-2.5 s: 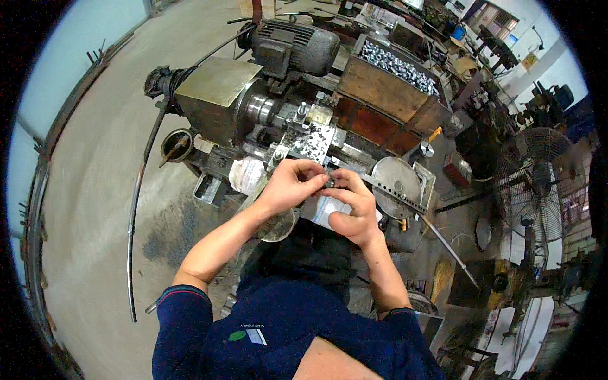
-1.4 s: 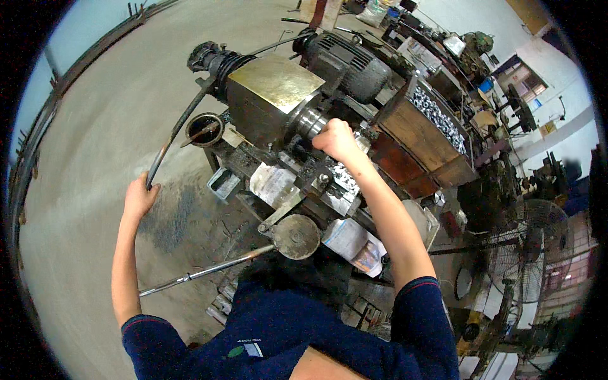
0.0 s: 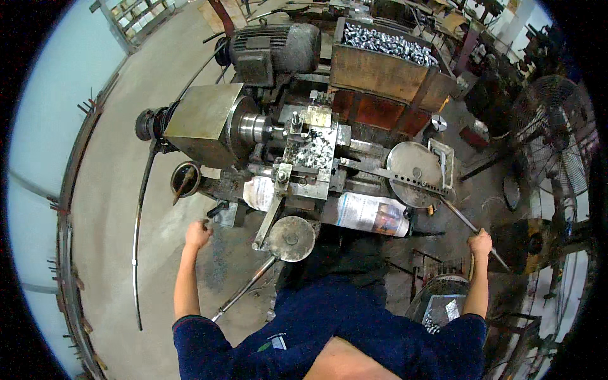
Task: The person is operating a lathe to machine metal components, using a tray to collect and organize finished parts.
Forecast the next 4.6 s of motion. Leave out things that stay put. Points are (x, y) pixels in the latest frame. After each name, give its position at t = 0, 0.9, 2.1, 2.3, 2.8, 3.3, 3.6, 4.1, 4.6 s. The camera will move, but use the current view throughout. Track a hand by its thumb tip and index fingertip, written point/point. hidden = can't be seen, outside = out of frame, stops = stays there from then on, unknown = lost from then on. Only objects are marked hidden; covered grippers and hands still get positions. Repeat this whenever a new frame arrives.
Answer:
long curved clamping lever: (140, 214) (140, 214) (140, 214) (140, 214) (156, 209) (157, 197) (157, 199) (154, 190) (163, 192)
steel feed lever with large disc: (468, 224) (437, 247) (479, 230) stops
small metal workpiece: (276, 131) (276, 131) (276, 131) (276, 131) (267, 127) (401, 81) hidden hidden hidden
left hand: (213, 230)/(208, 220) (261, 283)/(257, 276) (222, 219)/(215, 214) (200, 213)/(194, 207) (164, 240)/(157, 249) (165, 237)/(163, 237) (163, 236)/(162, 236) (160, 222)/(164, 216) (166, 234)/(171, 227)
right hand: (472, 241)/(481, 232) (437, 278)/(441, 277) (431, 217)/(434, 201) (364, 177)/(358, 156) (272, 151)/(271, 144) (405, 87)/(411, 85) (416, 77)/(417, 61) (473, 263)/(474, 258) (432, 326)/(434, 326)

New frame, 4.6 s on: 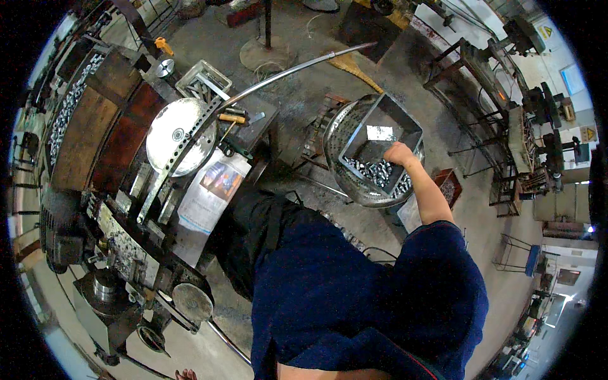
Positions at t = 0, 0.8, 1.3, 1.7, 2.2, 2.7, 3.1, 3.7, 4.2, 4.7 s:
long curved clamping lever: (150, 370) (152, 369) (171, 370) (175, 373) (179, 375) outside outside stops
steel feed lever with large disc: (299, 67) (299, 67) (299, 67) (299, 67) hidden hidden hidden (279, 77) (290, 121) (285, 138)
small black switch handle: (184, 316) (184, 316) (184, 316) (184, 316) hidden hidden hidden (181, 323) (173, 331) (173, 331)
small metal workpiece: hidden (365, 127) (194, 177) (107, 263) (102, 248) (99, 248) (105, 252) (113, 258) stops
left hand: outside/(180, 373) (176, 372)/(175, 368) (194, 373)/(193, 373) (201, 376)/(205, 379) (201, 376)/(202, 378) outside outside (187, 323)/(181, 322) (234, 336)/(223, 328) (241, 323)/(237, 324)
right hand: (387, 161)/(388, 157) (384, 118)/(369, 122) (202, 180)/(191, 189) (120, 276)/(115, 271) (111, 271)/(107, 259) (107, 266)/(104, 263) (113, 253)/(103, 257) (270, 82)/(260, 70) (334, 138)/(335, 127) (330, 159)/(334, 150)

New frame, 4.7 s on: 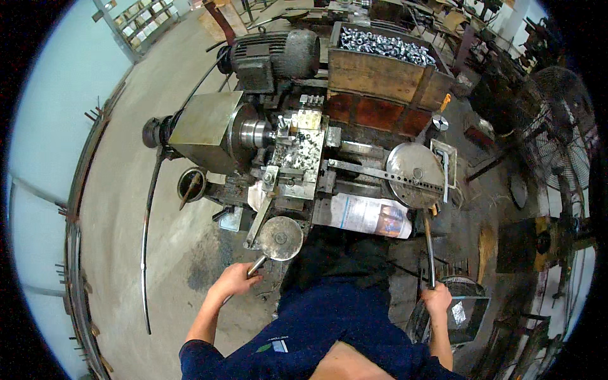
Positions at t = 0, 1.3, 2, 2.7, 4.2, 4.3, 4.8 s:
long curved clamping lever: (147, 218) (147, 218) (161, 209) (160, 209) (164, 195) stops
steel feed lever with large disc: (430, 252) (481, 230) stops
left hand: (261, 281)/(255, 276) (215, 216)/(210, 212) (170, 237)/(165, 242) (168, 236)/(168, 235) (165, 233)/(172, 227) (165, 234)/(172, 227) (172, 250)/(182, 237)
right hand: (429, 293)/(436, 291) (374, 173)/(367, 150) (273, 145)/(274, 137) (419, 111)/(421, 94) (441, 323)/(442, 323) (439, 323)/(440, 322) (436, 322)/(439, 326)

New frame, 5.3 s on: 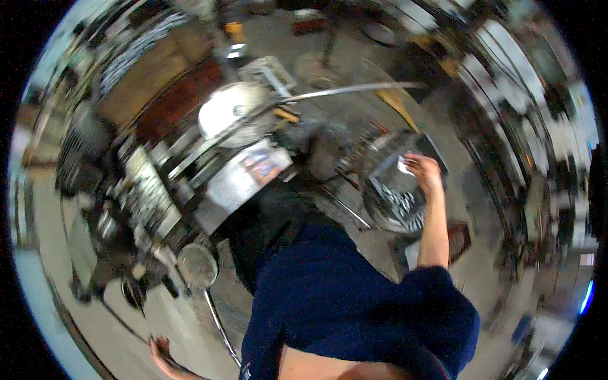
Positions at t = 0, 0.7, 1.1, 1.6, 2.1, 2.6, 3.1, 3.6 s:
long curved clamping lever: (131, 331) (144, 334) (145, 336) (134, 343) stops
steel feed lever with large disc: (351, 89) (351, 89) (351, 89) (351, 89) (351, 89) (357, 97) (339, 156) (352, 128)
small metal workpiece: (405, 160) (123, 196) (127, 197) (123, 201) (129, 199) stops
left hand: (150, 338)/(150, 334) (180, 349)/(171, 352) (176, 348)/(172, 352) (158, 367)/(156, 367) (184, 284)/(177, 284) (183, 300)/(176, 298) (230, 308)/(227, 302) (224, 315)/(220, 306)
right hand: (418, 156)/(409, 158) (136, 208)/(129, 200) (132, 214)/(128, 201) (125, 214)/(122, 207) (218, 130)/(205, 120) (377, 103)/(379, 92) (368, 190)/(374, 177) (380, 140)/(385, 135)

